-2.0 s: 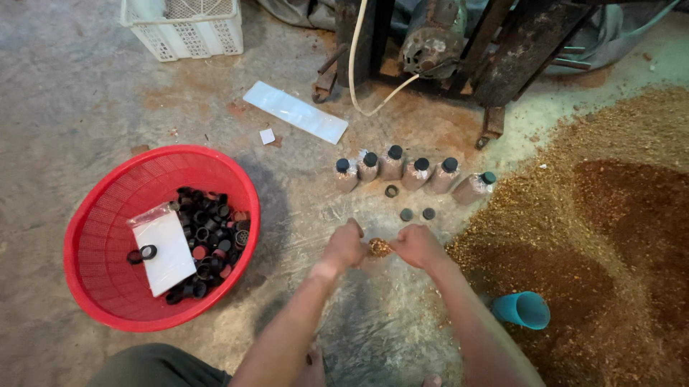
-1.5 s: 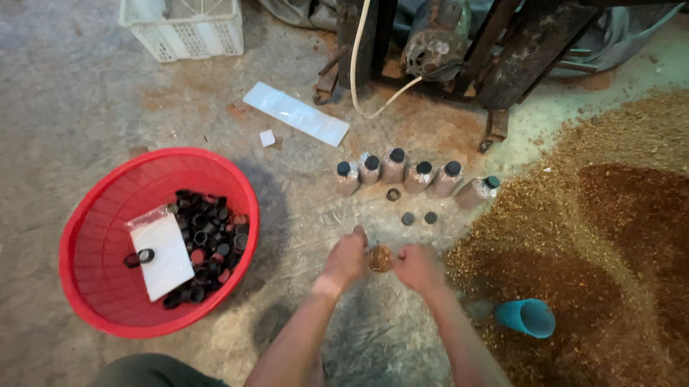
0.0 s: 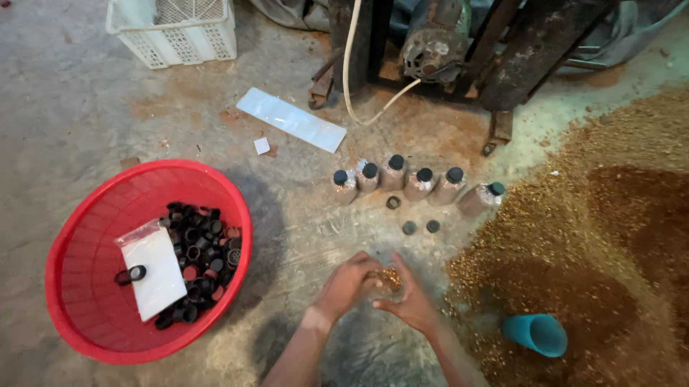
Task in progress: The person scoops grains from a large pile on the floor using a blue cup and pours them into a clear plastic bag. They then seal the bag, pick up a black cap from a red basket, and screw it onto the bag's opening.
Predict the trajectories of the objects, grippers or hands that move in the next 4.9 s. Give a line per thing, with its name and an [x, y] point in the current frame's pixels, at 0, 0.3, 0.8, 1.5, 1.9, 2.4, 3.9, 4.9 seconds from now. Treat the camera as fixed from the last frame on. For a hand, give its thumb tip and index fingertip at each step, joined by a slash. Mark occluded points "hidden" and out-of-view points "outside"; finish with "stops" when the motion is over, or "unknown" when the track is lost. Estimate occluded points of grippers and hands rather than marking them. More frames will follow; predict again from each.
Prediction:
clear plastic bag of grains: [388, 284] [375, 282] [377, 279] [415, 296] [408, 302] [406, 289] [409, 268] [383, 258]
left hand: [376, 282]/[383, 277] [380, 281]/[386, 285] [395, 313]/[373, 254] [418, 328]/[428, 268] [416, 336]/[441, 258] [405, 327]/[411, 262] [360, 246]/[372, 255] [340, 305]/[345, 281]
right hand: [375, 299]/[394, 253] [363, 280]/[366, 255] [390, 243]/[386, 266] [429, 251]/[425, 277] [396, 284]/[389, 279] [448, 238]/[434, 280] [424, 229]/[411, 268] [381, 238]/[380, 258]

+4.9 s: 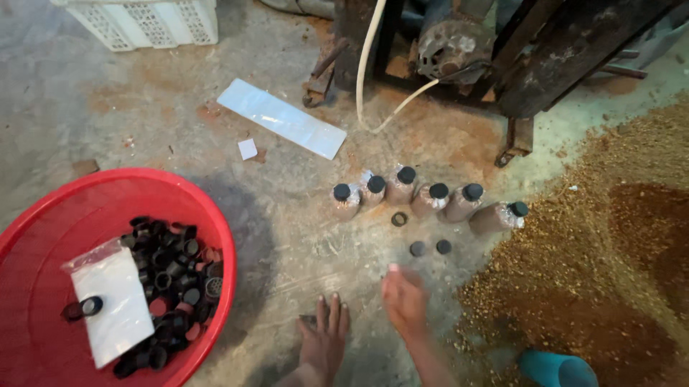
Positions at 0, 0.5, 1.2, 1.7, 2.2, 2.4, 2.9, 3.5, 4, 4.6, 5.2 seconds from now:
clear plastic bag of grains: [396, 292] [401, 297] [404, 298] [411, 322] [406, 325] [430, 288] [411, 272] [413, 287] [390, 310] [421, 289] [386, 317]
left hand: [339, 335]/[344, 306] [328, 341]/[347, 306] [329, 349]/[344, 306] [417, 348]/[417, 290] [390, 371]/[396, 293] [325, 355]/[302, 284] [331, 370]/[302, 291] [332, 373]/[303, 293] [406, 322]/[390, 288] [338, 360]/[318, 284] [398, 344]/[390, 286]
right hand: [394, 268]/[393, 292] [394, 291]/[390, 290] [405, 268]/[396, 304] [397, 320]/[408, 279] [427, 293]/[406, 321] [442, 267]/[425, 284] [421, 252]/[404, 274] [425, 287]/[413, 281] [383, 284]/[392, 303] [423, 285]/[417, 290] [392, 284]/[387, 306]

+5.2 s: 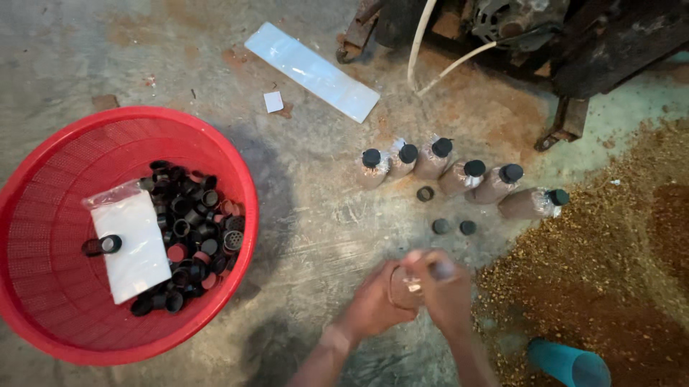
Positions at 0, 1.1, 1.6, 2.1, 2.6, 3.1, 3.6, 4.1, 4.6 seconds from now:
clear plastic bag of grains: [408, 288] [408, 280] [455, 275] [417, 264] [404, 302] [416, 271] [457, 288] outside outside
left hand: [417, 316]/[415, 258] [411, 316]/[390, 258] [365, 301]/[356, 244] [373, 309]/[353, 249] [392, 325]/[415, 269] [348, 312]/[334, 244] [468, 333]/[448, 271] outside outside/[500, 362]
right hand: [419, 255]/[411, 277] [428, 251]/[413, 270] [457, 305]/[451, 289] [429, 244]/[409, 270] [414, 271]/[412, 300] [419, 248]/[417, 273] [468, 236]/[457, 250] outside outside

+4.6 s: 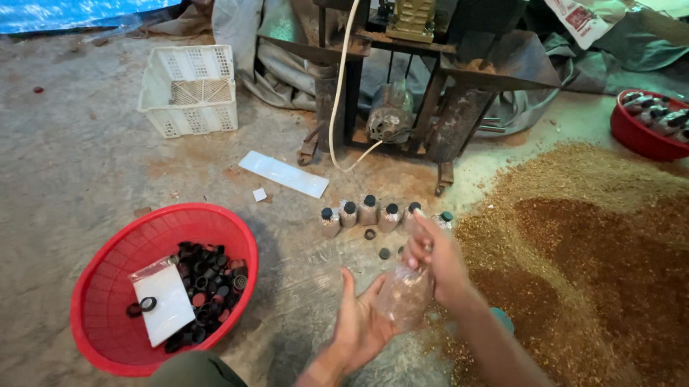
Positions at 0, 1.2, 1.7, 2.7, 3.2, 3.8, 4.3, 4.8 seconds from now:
clear plastic bag of grains: [405, 297] [401, 315] [389, 312] [382, 323] [349, 335] [321, 351] [282, 342] [262, 313]
left hand: [341, 269]/[390, 274] [393, 332]/[387, 278] [409, 343]/[401, 304] [394, 351]/[382, 291] [352, 325]/[351, 316] [335, 348]/[332, 327] [291, 339]/[295, 341] [277, 303]/[265, 298]
right hand: [417, 215]/[423, 249] [390, 297]/[383, 274] [390, 272]/[391, 309] [391, 254]/[387, 309] [336, 280]/[330, 238] [310, 323]/[284, 308] [378, 249]/[367, 242] [285, 281]/[280, 279]

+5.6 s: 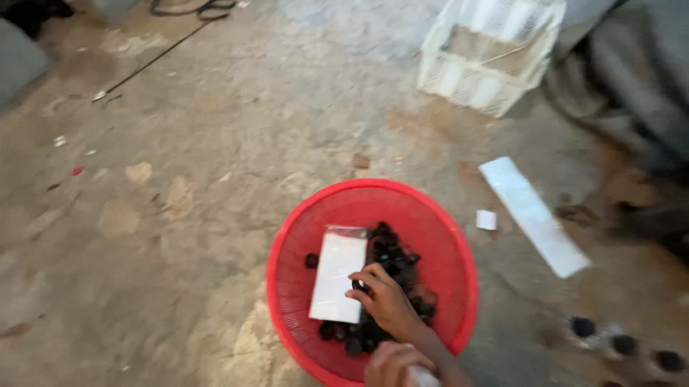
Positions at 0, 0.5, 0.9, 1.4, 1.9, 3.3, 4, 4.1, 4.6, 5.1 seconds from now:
clear plastic bag of grains: [411, 377] outside outside outside outside outside outside outside outside outside
black plastic ring cap: [360, 285] outside outside outside outside outside outside outside outside outside
left hand: [416, 368]/[430, 363] outside outside outside outside outside outside outside outside outside
right hand: [350, 291]/[352, 279] outside outside outside outside outside outside outside outside outside

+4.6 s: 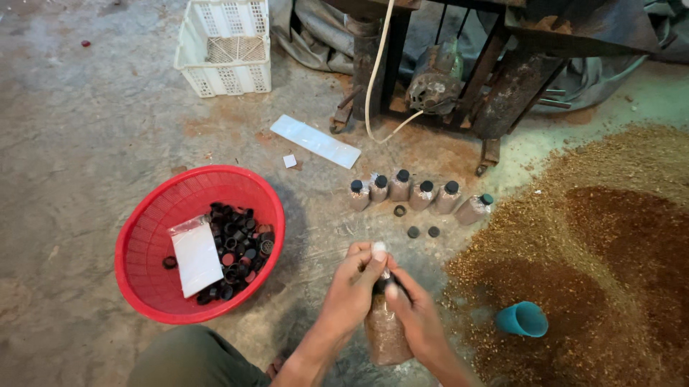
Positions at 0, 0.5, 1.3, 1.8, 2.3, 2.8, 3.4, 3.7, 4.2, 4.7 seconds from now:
clear plastic bag of grains: [388, 329] [394, 334] [404, 320] [366, 305] [366, 306] [389, 320] [384, 330] [384, 332] [385, 338] [398, 339]
black plastic ring cap: [384, 283] [396, 295] [407, 284] [367, 266] [368, 277] [394, 285] [382, 289] [372, 286] [377, 292] [391, 294]
left hand: [382, 250]/[394, 271] [378, 274]/[389, 252] [427, 379]/[397, 258] [385, 312]/[384, 269] [387, 307]/[375, 283] [382, 292]/[389, 291] [365, 287]/[369, 282] [356, 280]/[361, 275] [351, 279]/[363, 272] [368, 290]/[385, 259]
right hand: [387, 285]/[377, 263] [386, 302]/[383, 287] [445, 281]/[407, 277] [383, 316]/[378, 258] [375, 326]/[380, 274] [398, 288]/[390, 274] [384, 290]/[375, 274] [377, 286]/[366, 267] [375, 289]/[363, 285] [389, 287]/[379, 282]

